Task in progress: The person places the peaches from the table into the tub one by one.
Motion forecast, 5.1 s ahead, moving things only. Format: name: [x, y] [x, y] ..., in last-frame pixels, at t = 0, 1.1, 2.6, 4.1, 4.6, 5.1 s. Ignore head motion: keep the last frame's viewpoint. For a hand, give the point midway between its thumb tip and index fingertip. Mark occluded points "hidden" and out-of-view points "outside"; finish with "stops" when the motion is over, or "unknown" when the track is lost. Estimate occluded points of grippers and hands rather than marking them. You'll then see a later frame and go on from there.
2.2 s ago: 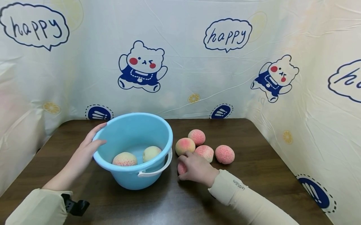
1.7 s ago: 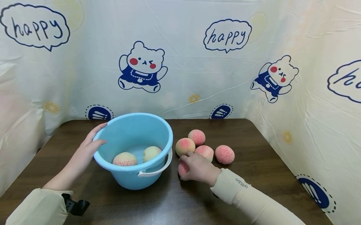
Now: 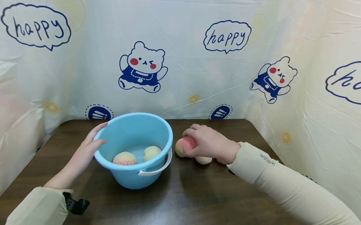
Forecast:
pink speckled peach: [191, 144] [176, 123] [144, 127] [136, 144] stops
right hand: [179, 146] [164, 123] [131, 126] [152, 127] [166, 126] [177, 128]

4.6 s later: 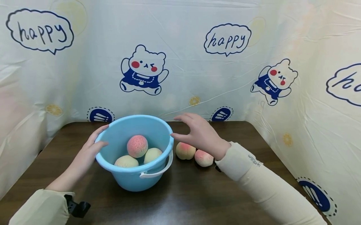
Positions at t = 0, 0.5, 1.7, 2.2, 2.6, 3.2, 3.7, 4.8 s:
right hand: [167, 128] [178, 130] [197, 137] [203, 141] [207, 144] [211, 148] [213, 151] [214, 154]

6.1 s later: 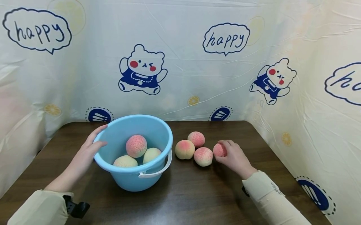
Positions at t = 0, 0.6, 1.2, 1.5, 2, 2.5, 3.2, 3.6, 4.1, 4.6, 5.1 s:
pink speckled peach: [222, 152] [219, 147] [213, 142] [211, 141] [208, 137] [206, 137] [203, 132] [197, 129] [188, 128] [179, 127] [169, 127]
right hand: [212, 150] [209, 146] [203, 142] [200, 139] [198, 137] [196, 136] [192, 131] [186, 129] [178, 128] [168, 127] [159, 127]

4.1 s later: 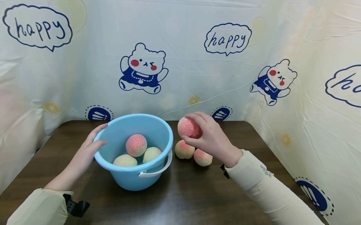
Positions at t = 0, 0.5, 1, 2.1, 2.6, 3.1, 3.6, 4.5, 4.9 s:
pink speckled peach: [190, 128] [181, 127] [171, 127] [150, 129] [144, 131] [143, 166] stops
right hand: [179, 128] [170, 127] [160, 127] [140, 130] [134, 130] [139, 129] [147, 128] [167, 131] [173, 132]

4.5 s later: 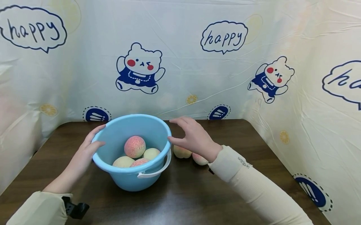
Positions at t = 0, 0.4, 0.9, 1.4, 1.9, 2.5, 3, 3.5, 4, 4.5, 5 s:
right hand: [164, 130] [170, 132] [176, 135] [180, 139] [184, 141] [189, 144] [191, 149] [190, 151] [190, 153] [190, 154] [190, 151]

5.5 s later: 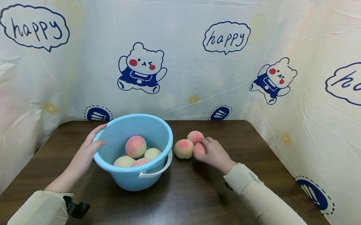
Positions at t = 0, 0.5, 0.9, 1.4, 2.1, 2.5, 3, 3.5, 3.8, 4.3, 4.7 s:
pink and cream peach: [202, 151] [202, 148] [201, 146] [200, 143] [199, 138] [197, 135] [196, 130] [193, 126] [189, 123] [180, 122] [171, 122]
right hand: [192, 148] [192, 146] [192, 144] [190, 141] [190, 136] [187, 134] [185, 129] [182, 125] [178, 122] [168, 121] [160, 121]

